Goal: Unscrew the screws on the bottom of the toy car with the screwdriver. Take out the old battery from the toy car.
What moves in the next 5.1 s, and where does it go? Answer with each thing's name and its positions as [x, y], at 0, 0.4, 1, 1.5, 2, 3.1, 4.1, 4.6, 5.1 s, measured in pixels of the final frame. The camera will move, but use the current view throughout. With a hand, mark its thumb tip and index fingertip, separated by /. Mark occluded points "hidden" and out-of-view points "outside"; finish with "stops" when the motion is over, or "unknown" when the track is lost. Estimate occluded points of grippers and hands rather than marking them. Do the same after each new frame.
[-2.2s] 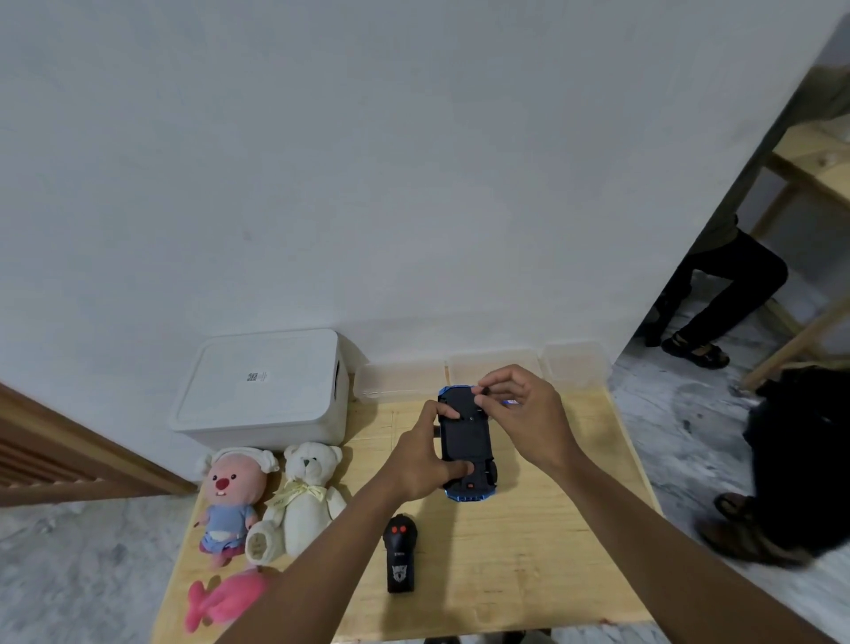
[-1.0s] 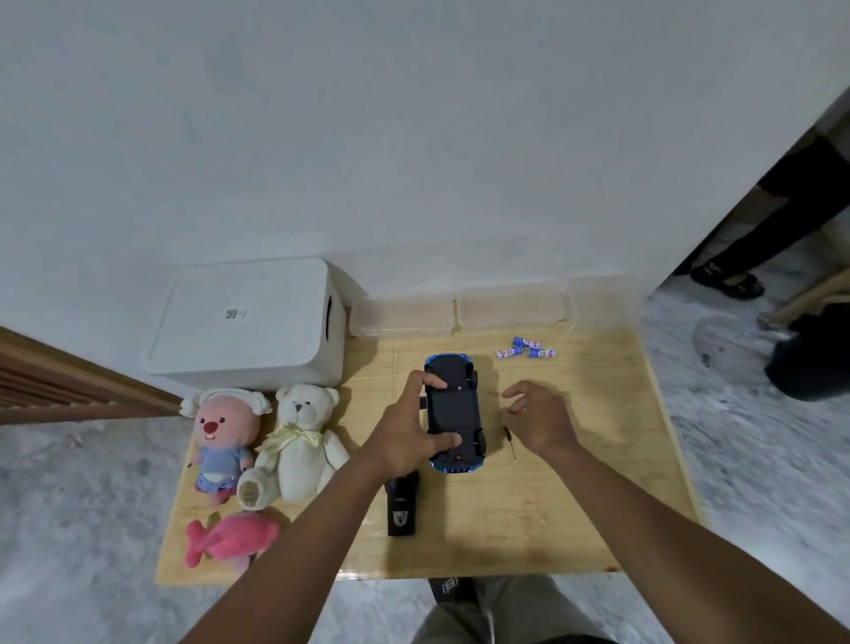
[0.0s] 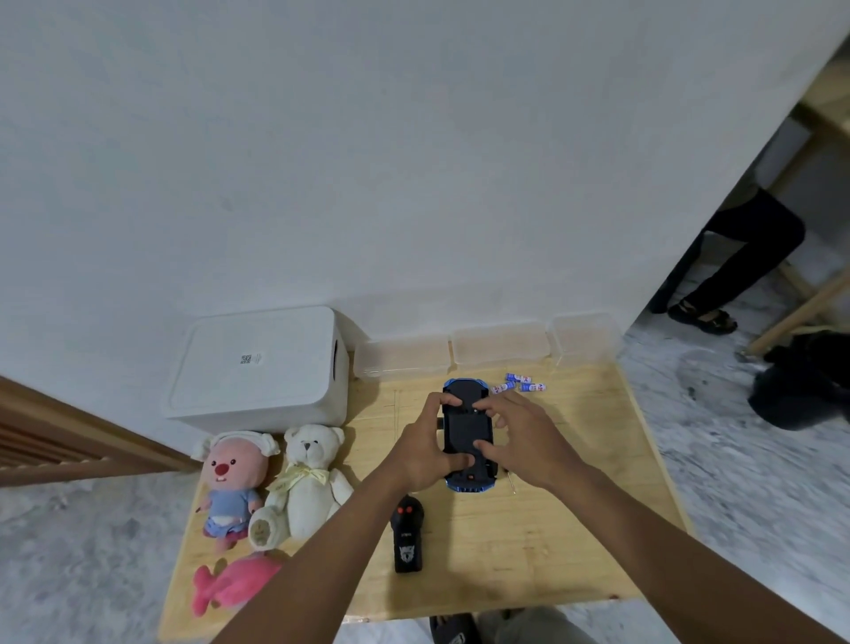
black battery cover: [466, 432] [465, 431] [472, 428] [539, 441] [545, 453] hidden hidden hidden hidden
blue and white AA battery: hidden hidden hidden [467, 432] [467, 432] [483, 422] [474, 411] hidden hidden
blue and white AA battery: hidden hidden hidden [482, 435] [482, 435] [482, 435] [482, 435] [462, 428] [464, 427]
left hand: [470, 457]/[458, 405] [467, 457]/[455, 401] [472, 458]/[459, 403] [467, 469]/[455, 402] [475, 473]/[459, 404] [501, 471]/[465, 398] [480, 470]/[454, 391] [476, 459]/[447, 384] [475, 469]/[447, 387]
right hand: [477, 444]/[474, 405] [470, 446]/[462, 406] [475, 446]/[469, 405] [543, 461]/[532, 427] [546, 473]/[535, 441] [475, 422]/[495, 419] [463, 413]/[475, 406] [464, 416]/[484, 415] [452, 425]/[477, 419]

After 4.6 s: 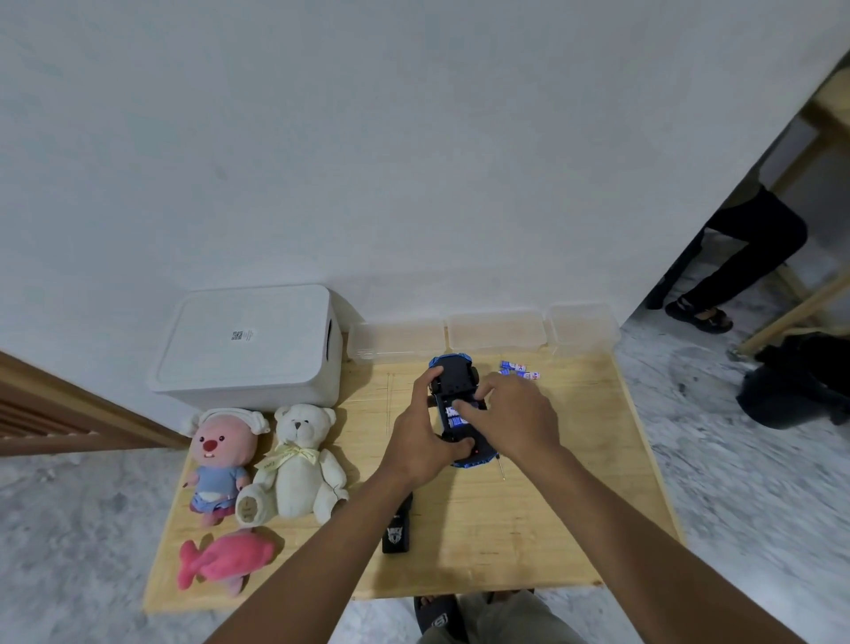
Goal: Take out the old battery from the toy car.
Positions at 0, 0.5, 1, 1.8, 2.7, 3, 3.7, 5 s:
blue and black toy car: [461, 408] [459, 409] [452, 406] [461, 420] [455, 401] [453, 398] [447, 400] [481, 423]
blue and white AA battery: [456, 412] [458, 411] [461, 410] [509, 399] hidden hidden hidden hidden
blue and white AA battery: [460, 421] [460, 421] [460, 421] [460, 421] [460, 413] [465, 408] [460, 406] [524, 374]
left hand: [468, 444]/[442, 368] [467, 453]/[442, 371] [464, 454]/[440, 372] [465, 460]/[442, 376] [472, 444]/[437, 362] [473, 444]/[434, 360] [468, 448]/[431, 361] [490, 468]/[462, 378]
right hand: [458, 400]/[478, 401] [445, 409]/[471, 404] [448, 413]/[459, 413] [491, 382]/[486, 400] [460, 406]/[488, 407] [448, 406]/[473, 409] [448, 406]/[469, 407] [498, 363]/[493, 378]

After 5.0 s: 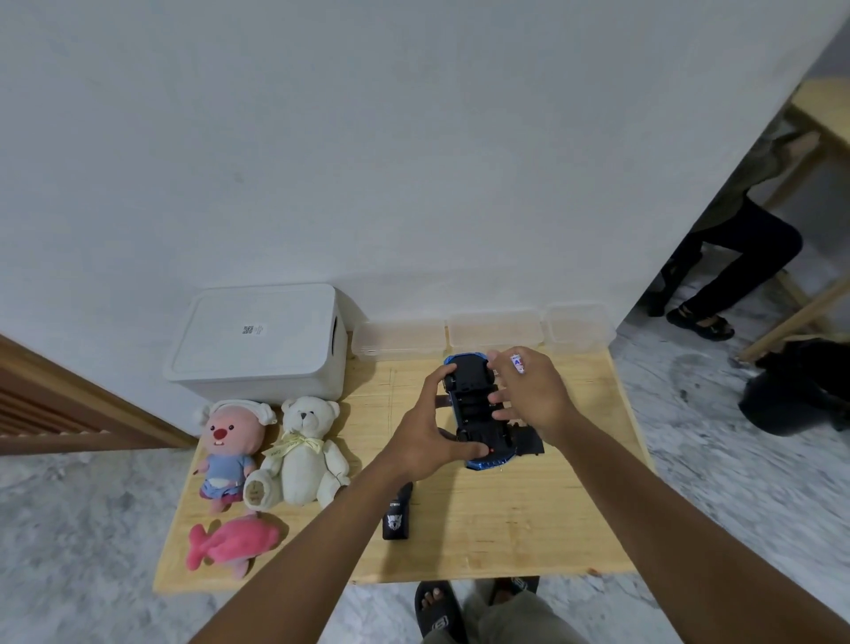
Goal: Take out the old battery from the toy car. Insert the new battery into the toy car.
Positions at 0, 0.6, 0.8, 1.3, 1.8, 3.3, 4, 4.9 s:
blue and black toy car: [477, 410] [467, 411] [464, 410] [456, 415] [452, 420] [478, 382] stops
blue and white AA battery: [518, 364] [518, 401] [511, 406] [489, 411] [484, 419] [618, 338] stops
left hand: [485, 452]/[459, 369] [470, 452]/[452, 370] [464, 450]/[450, 371] [452, 453]/[444, 379] [446, 455]/[438, 386] [575, 353]/[566, 311] [563, 355]/[560, 308] [571, 342]/[564, 312]
right hand: [493, 354]/[489, 368] [494, 392]/[487, 369] [482, 403]/[475, 369] [462, 426]/[461, 381] [465, 432]/[459, 392] [603, 341]/[615, 298] [595, 336]/[601, 303] [595, 336]/[599, 304]

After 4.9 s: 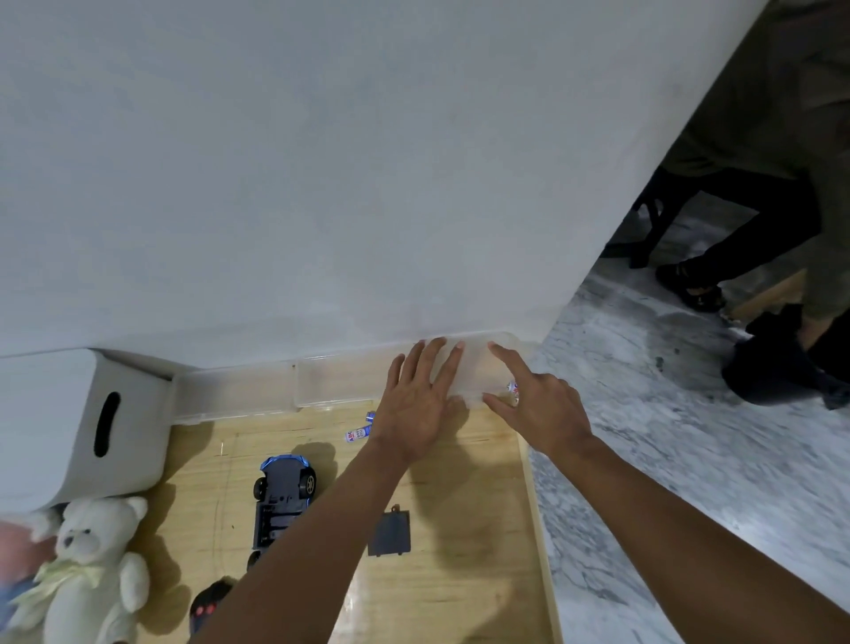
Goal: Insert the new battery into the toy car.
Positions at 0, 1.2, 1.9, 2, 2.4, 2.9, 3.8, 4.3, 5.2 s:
small clear plastic lidded box: [483, 368] [476, 373] [469, 377] [468, 372] [466, 369] [464, 366] [466, 360] [462, 358] [460, 364]
blue and white AA battery: [513, 388] [528, 396] [515, 392] [518, 392] [508, 389] [507, 384] [457, 358] [464, 362] [445, 395]
left hand: [456, 392]/[451, 347] [435, 358]/[443, 336] [420, 363]/[422, 356] [414, 349]/[418, 346] [425, 344]/[424, 320] [456, 397]/[422, 318] [455, 397]/[418, 321] stops
right hand: [483, 389]/[495, 338] [494, 389]/[522, 353] [494, 392]/[511, 325] [499, 396]/[511, 333] [498, 391]/[504, 323] [499, 391]/[504, 317] [440, 368]/[444, 373] [455, 370]/[453, 371] [493, 368]/[473, 350]

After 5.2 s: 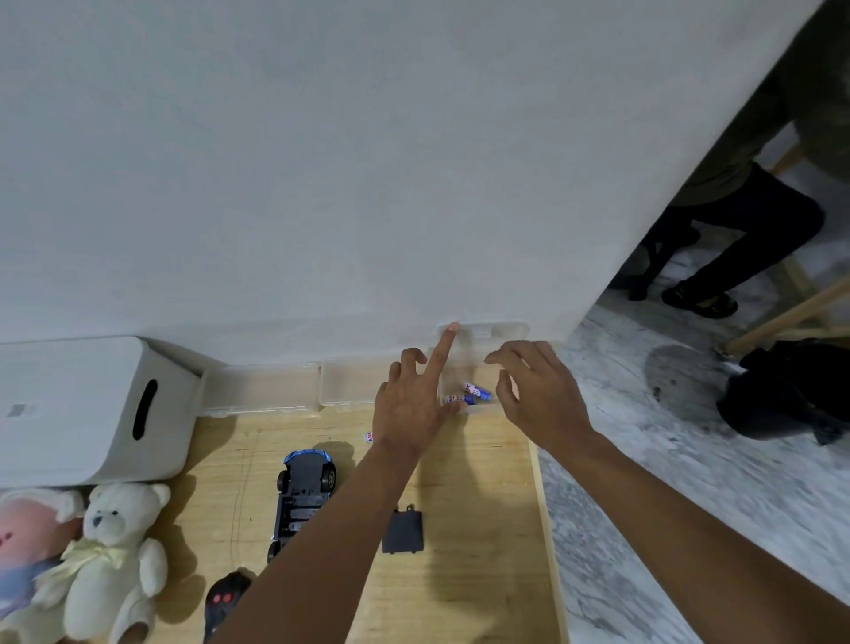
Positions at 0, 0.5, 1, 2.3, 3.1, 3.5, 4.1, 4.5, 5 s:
blue and black toy car: [303, 499] [303, 499] [303, 499] [303, 499] [286, 528] [283, 527] [276, 521] [268, 510] [274, 505]
left hand: [468, 400]/[444, 326] [467, 398]/[447, 326] [455, 408]/[454, 377] [474, 409]/[469, 378] [304, 555]/[291, 470] [301, 555]/[296, 458] [294, 550]/[294, 453] [286, 540]/[290, 444] [292, 538]/[295, 439]
right hand: [512, 376]/[494, 358] [518, 347]/[505, 325] [520, 389]/[502, 374] [498, 401]/[494, 380] [408, 457]/[404, 439] [421, 455]/[425, 446] [397, 466]/[386, 454] [380, 442]/[382, 443] [391, 439]/[400, 415]

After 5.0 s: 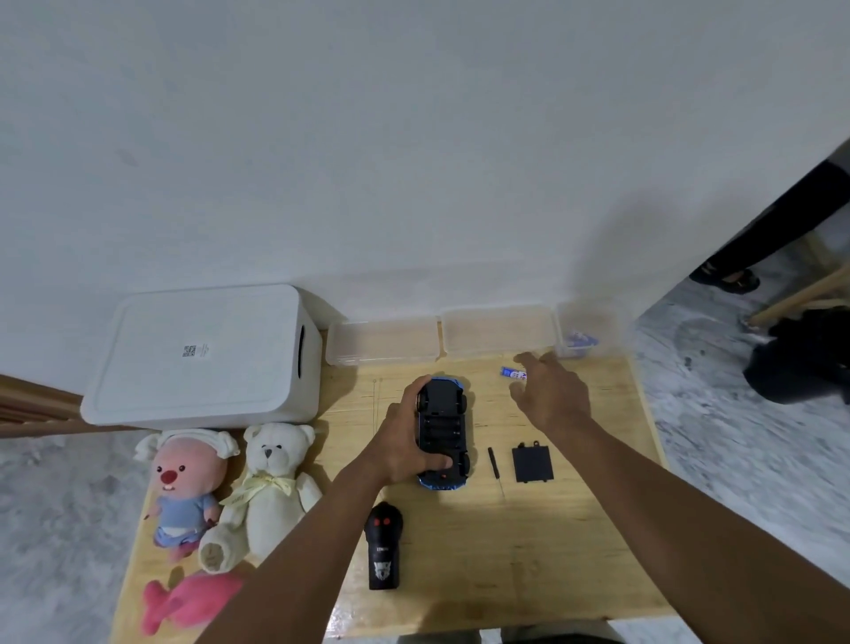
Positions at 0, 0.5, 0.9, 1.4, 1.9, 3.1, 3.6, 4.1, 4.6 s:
blue and black toy car: [442, 433] [444, 423] [453, 412] [450, 401] [450, 401] [448, 423] [453, 419] [451, 413] [458, 414]
blue and white AA battery: hidden hidden hidden hidden hidden [482, 393] [449, 408] [448, 412] [460, 413]
blue and white AA battery: [514, 374] [490, 385] [457, 398] [452, 389] [446, 391] [449, 415] stops
left hand: [445, 467]/[435, 381] [450, 454]/[423, 366] [466, 444]/[434, 354] [469, 429]/[426, 342] [463, 433]/[425, 342] [453, 457]/[424, 360] [461, 453]/[430, 356] [462, 443]/[426, 349] [468, 443]/[431, 352]
right hand: [517, 382]/[520, 361] [480, 385]/[481, 381] [449, 406]/[474, 392] [450, 390]/[466, 381] [454, 386]/[462, 386] [446, 396]/[457, 394] [436, 417]/[443, 406] [435, 415]/[434, 402] [443, 419]/[464, 391]

